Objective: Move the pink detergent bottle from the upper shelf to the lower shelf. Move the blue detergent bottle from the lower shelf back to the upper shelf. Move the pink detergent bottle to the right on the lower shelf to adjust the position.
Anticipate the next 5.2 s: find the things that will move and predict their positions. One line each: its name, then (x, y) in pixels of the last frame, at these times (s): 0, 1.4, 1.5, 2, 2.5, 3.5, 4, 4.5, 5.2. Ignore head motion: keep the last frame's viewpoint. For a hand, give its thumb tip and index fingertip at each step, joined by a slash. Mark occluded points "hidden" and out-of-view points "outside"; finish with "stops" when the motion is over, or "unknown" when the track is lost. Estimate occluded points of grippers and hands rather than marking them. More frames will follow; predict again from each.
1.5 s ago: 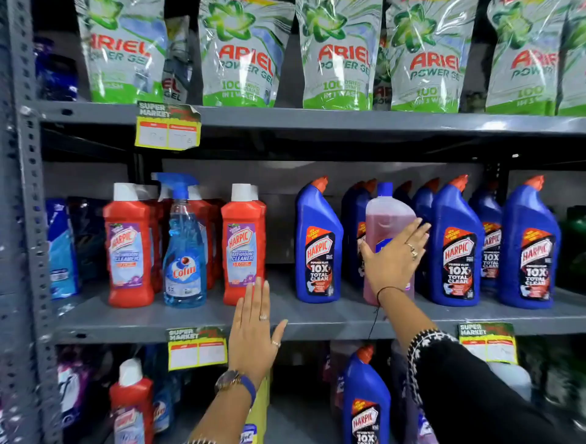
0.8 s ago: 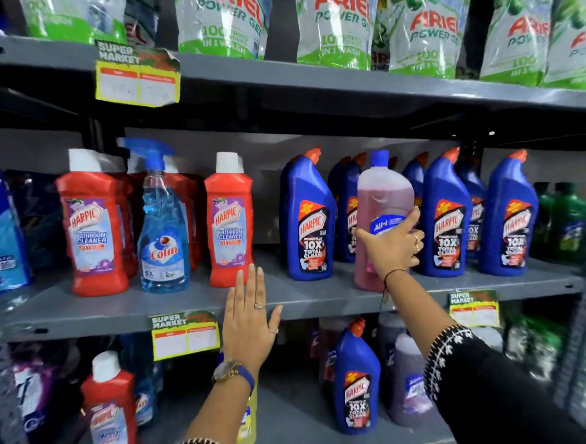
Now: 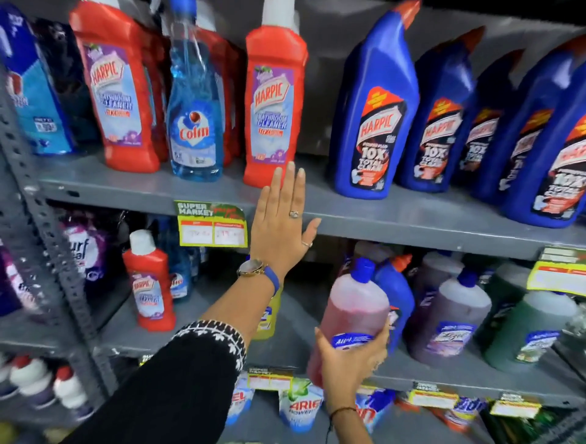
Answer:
pink Lizol bottle with blue cap: (350, 325) (324, 303) (324, 303) (324, 303) (324, 303) (324, 303) (324, 303) (346, 301) (377, 304)
blue Harpic bottle with orange cap: (394, 304) (381, 304) (383, 306) (394, 310) (502, 131) (471, 123) (468, 127) stops
right hand: (313, 329)/(383, 317) (362, 295)/(408, 285) (363, 297)/(408, 288) (365, 293)/(428, 269) (460, 102)/(574, 55) (445, 105)/(532, 85) (306, 281)/(368, 265) (323, 291)/(376, 274) (355, 300)/(410, 282)

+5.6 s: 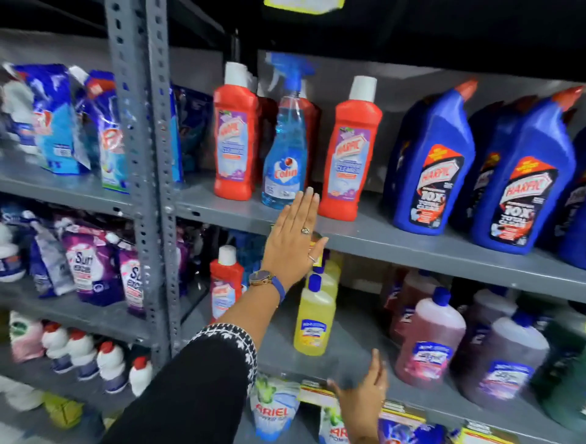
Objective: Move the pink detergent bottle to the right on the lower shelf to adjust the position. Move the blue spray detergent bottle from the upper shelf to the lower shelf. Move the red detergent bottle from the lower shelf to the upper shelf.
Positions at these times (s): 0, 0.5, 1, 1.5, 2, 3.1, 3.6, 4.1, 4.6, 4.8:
blue Colin spray bottle: (286, 142) (286, 142) (284, 139) (235, 137) (222, 262) (233, 283) (215, 280) stops
red Harpic bottle with white cap: (225, 286) (225, 286) (225, 286) (225, 286) (225, 286) (225, 286) (229, 286) (201, 276) (235, 160) (263, 130)
left hand: (322, 232)/(313, 191) (170, 159)/(138, 121) stops
right hand: (322, 386)/(370, 344) (170, 225)/(194, 193) (254, 161)/(310, 155) (216, 168)/(275, 151) (213, 286)/(262, 275) (236, 312)/(275, 309) (202, 292)/(247, 287) (175, 287)/(219, 268) (199, 169)/(262, 159) (228, 138)/(290, 130)

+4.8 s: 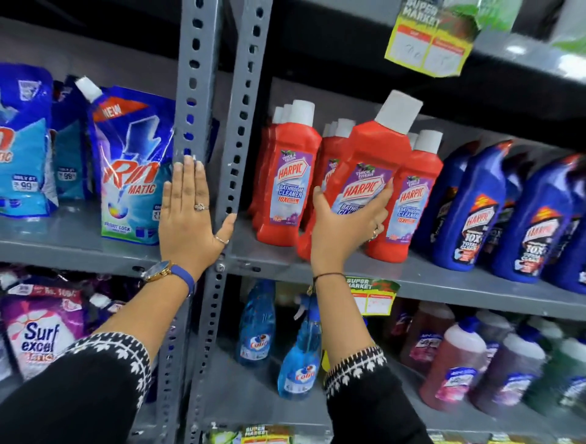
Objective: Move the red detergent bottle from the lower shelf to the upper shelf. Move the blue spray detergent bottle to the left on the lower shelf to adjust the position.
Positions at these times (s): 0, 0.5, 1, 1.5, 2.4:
blue Colin spray bottle: (302, 352) (302, 352) (302, 352) (303, 349) (259, 344)
red Harpic bottle with white cap: (357, 181) (347, 183) stops
right hand: (316, 187)/(386, 183) (320, 193)/(376, 181) (249, 307)/(275, 278) (291, 346)/(313, 337) (244, 347)/(281, 332)

